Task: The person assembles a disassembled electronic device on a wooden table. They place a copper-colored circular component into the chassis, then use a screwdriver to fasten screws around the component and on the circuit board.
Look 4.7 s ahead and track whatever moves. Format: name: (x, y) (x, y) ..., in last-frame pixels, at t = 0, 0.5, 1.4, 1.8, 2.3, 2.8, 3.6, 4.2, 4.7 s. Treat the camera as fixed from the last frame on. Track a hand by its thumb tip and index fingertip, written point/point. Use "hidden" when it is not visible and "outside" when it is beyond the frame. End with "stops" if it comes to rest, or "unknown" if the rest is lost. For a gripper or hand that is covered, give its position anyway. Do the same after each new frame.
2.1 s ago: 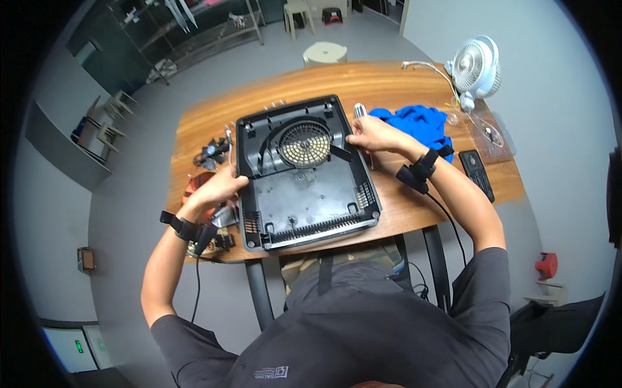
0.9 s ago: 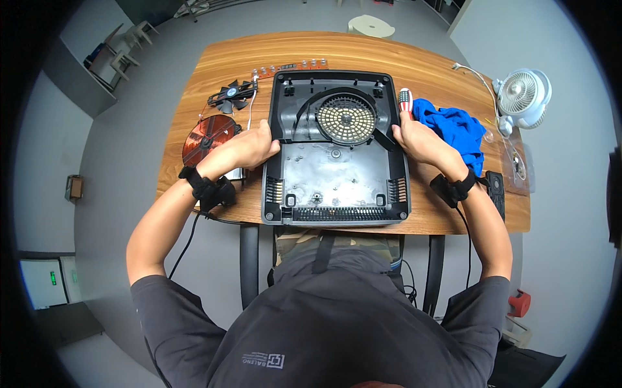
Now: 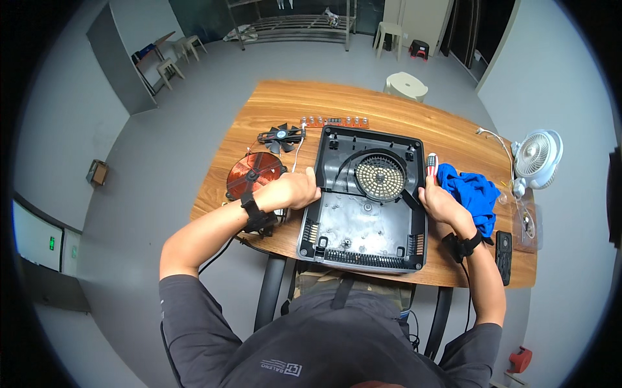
round copper coil: (254, 175) (254, 175) (254, 175) (254, 176) (254, 175) (255, 176) (256, 176) (272, 175) (292, 172)
circuit board with heatsink: (272, 215) (272, 215) (272, 215) (272, 215) (272, 215) (272, 215) (272, 215) (261, 223) (260, 220)
left hand: (319, 189)/(303, 181) (316, 178)/(299, 177) (251, 180)/(249, 161) (246, 208)/(242, 168) (248, 208)/(247, 166) (248, 209)/(247, 168) (249, 210)/(248, 166) (244, 238)/(248, 206) (243, 235)/(249, 211)
right hand: (418, 191)/(427, 188) (419, 191)/(429, 190) (419, 166)/(431, 169) (331, 176)/(342, 168) (271, 174)/(275, 167) (278, 170)/(287, 162) (274, 164)/(284, 166) (290, 160)/(298, 162) (311, 162)/(322, 162)

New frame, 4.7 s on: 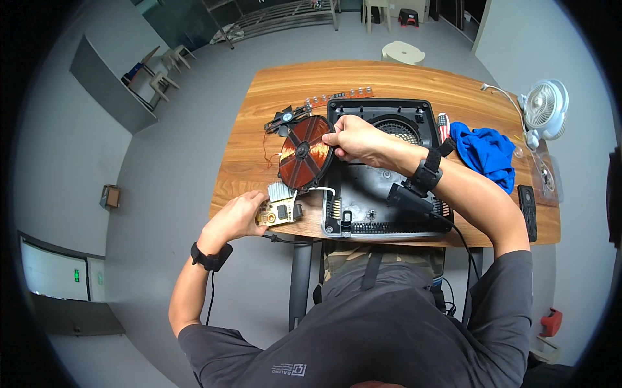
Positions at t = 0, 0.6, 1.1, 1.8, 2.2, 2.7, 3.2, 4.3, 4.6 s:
round copper coil: (303, 151) (312, 153) (312, 155) (304, 138) (371, 113) (412, 129) (403, 132) (395, 133) (396, 133)
circuit board with heatsink: (279, 208) (282, 208) (287, 211) (276, 204) (330, 186) (374, 202) (382, 207) (392, 193) (393, 194)
left hand: (264, 225)/(266, 199) (266, 227)/(272, 197) (271, 228)/(279, 199) (266, 226)/(263, 197) (316, 209)/(313, 177) (348, 219)/(355, 189) (362, 226)/(367, 194) (367, 206)/(376, 180) (371, 206)/(377, 180)
right hand: (322, 138)/(332, 137) (324, 133)/(334, 133) (322, 135)/(326, 144) (323, 112)/(332, 114) (405, 86)/(408, 93) (447, 112)/(447, 118) (440, 115)/(439, 121) (423, 121)/(425, 127) (423, 122)/(424, 127)

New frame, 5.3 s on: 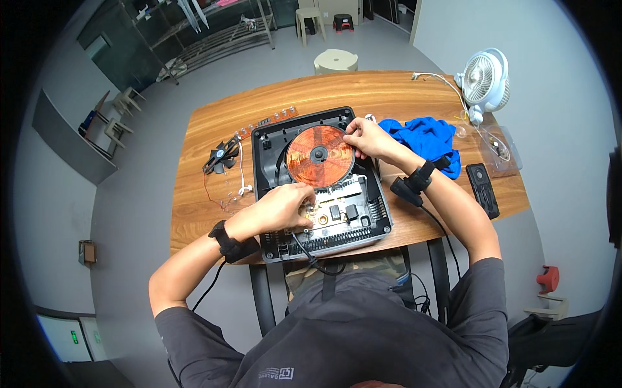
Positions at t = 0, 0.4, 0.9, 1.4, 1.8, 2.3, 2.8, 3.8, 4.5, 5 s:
circuit board with heatsink: (328, 210) (320, 211) (312, 214) (318, 212) stops
red and white screwdriver: (370, 119) (370, 119) (370, 119) (370, 119) (370, 119) (373, 128) (371, 127) (370, 128) (339, 105) (314, 124)
small metal screw: hidden hidden hidden hidden hidden hidden hidden (218, 204) (268, 176) (277, 167)
left hand: (310, 227)/(310, 202) (288, 216)/(294, 199) (284, 238)/(284, 205) (289, 235)/(287, 203) (288, 235)/(285, 204) (292, 233)/(289, 201) (231, 202)/(231, 197) (216, 204)/(216, 202) (265, 179)/(266, 177) (274, 170)/(276, 168)
right hand: (343, 138)/(346, 135) (345, 141)/(351, 136) (350, 209)/(345, 193) (355, 224)/(353, 211) (362, 152)/(365, 150) (371, 137)/(384, 123) (369, 135)/(370, 111) (366, 136)/(371, 114) (341, 92)/(349, 79) (321, 109)/(325, 99)

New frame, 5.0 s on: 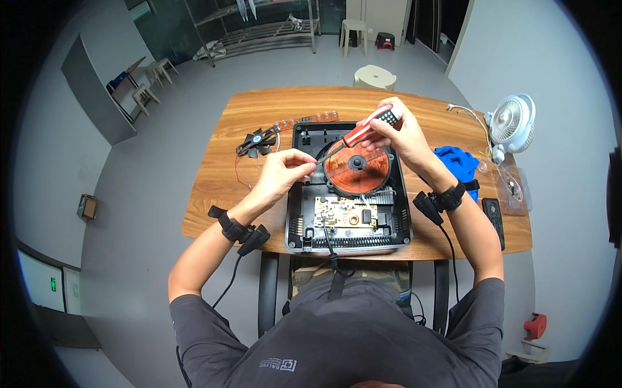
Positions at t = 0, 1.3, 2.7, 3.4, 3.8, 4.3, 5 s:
red and white screwdriver: (365, 130) (371, 137) (362, 159) (322, 172) (317, 179) (314, 181) (310, 184)
small metal screw: (317, 163) (317, 168) (321, 196) (312, 211) (311, 214) (310, 215) hidden
left hand: (313, 165)/(315, 163) (312, 168)/(316, 158) (311, 230)/(321, 194) (311, 225)/(320, 194) (308, 225)/(321, 183) (307, 225)/(323, 184) (308, 227)/(318, 205)
right hand: (373, 118)/(376, 110) (381, 125)/(379, 123) (371, 152)/(371, 138) (330, 188)/(330, 164) (325, 198)/(323, 173) (322, 200)/(319, 177) (313, 205)/(311, 185)

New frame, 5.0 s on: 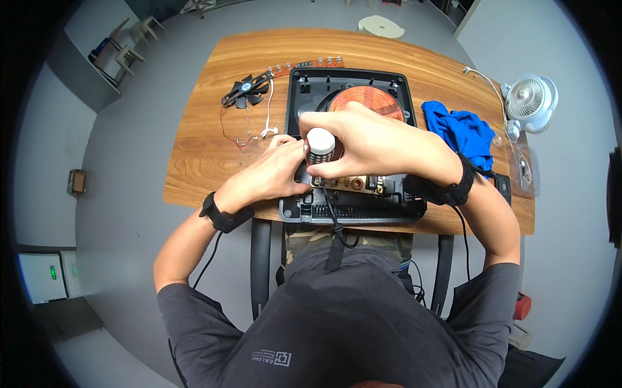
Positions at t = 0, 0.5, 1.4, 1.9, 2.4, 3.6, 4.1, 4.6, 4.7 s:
red and white screwdriver: (320, 150) (314, 156) (316, 164) hidden hidden hidden hidden (315, 167) (308, 167)
left hand: (306, 190)/(318, 163) (303, 186)/(314, 153) (303, 190)/(311, 161) (305, 187)/(307, 164) (307, 189)/(311, 163) (300, 188)/(309, 155) (301, 190)/(311, 157) (301, 188)/(310, 150) (302, 188)/(309, 151)
right hand: (316, 171)/(313, 143) (315, 168)/(296, 140) (306, 142)/(321, 122) (288, 159)/(301, 137) (297, 168)/(303, 149) (310, 163)/(317, 144) (311, 165)/(309, 149) (322, 163)/(307, 143) (318, 167)/(308, 150)

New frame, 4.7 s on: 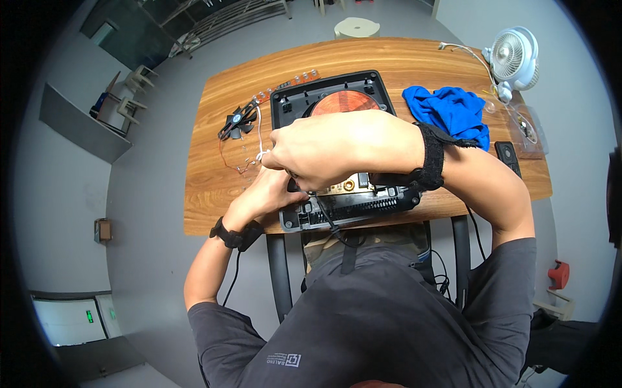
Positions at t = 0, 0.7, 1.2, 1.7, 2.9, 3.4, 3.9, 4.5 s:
red and white screwdriver: (294, 178) hidden hidden hidden (298, 171) (296, 171) (299, 170) (299, 118)
small metal screw: hidden hidden hidden hidden (248, 175) (238, 171) (266, 162) (274, 154)
left hand: (304, 199)/(304, 164) (305, 197)/(305, 168) (304, 196)/(306, 168) (261, 156)/(263, 146) (246, 176)/(244, 173) (239, 173)/(236, 169) (262, 166)/(263, 165) (267, 154)/(271, 152)
right hand: (302, 177)/(292, 163) (291, 179)/(280, 161) (301, 178)/(299, 168) (305, 172)/(305, 164) (300, 174)/(294, 156) (299, 175)/(291, 155) (301, 176)/(299, 156) (302, 126)/(304, 103)

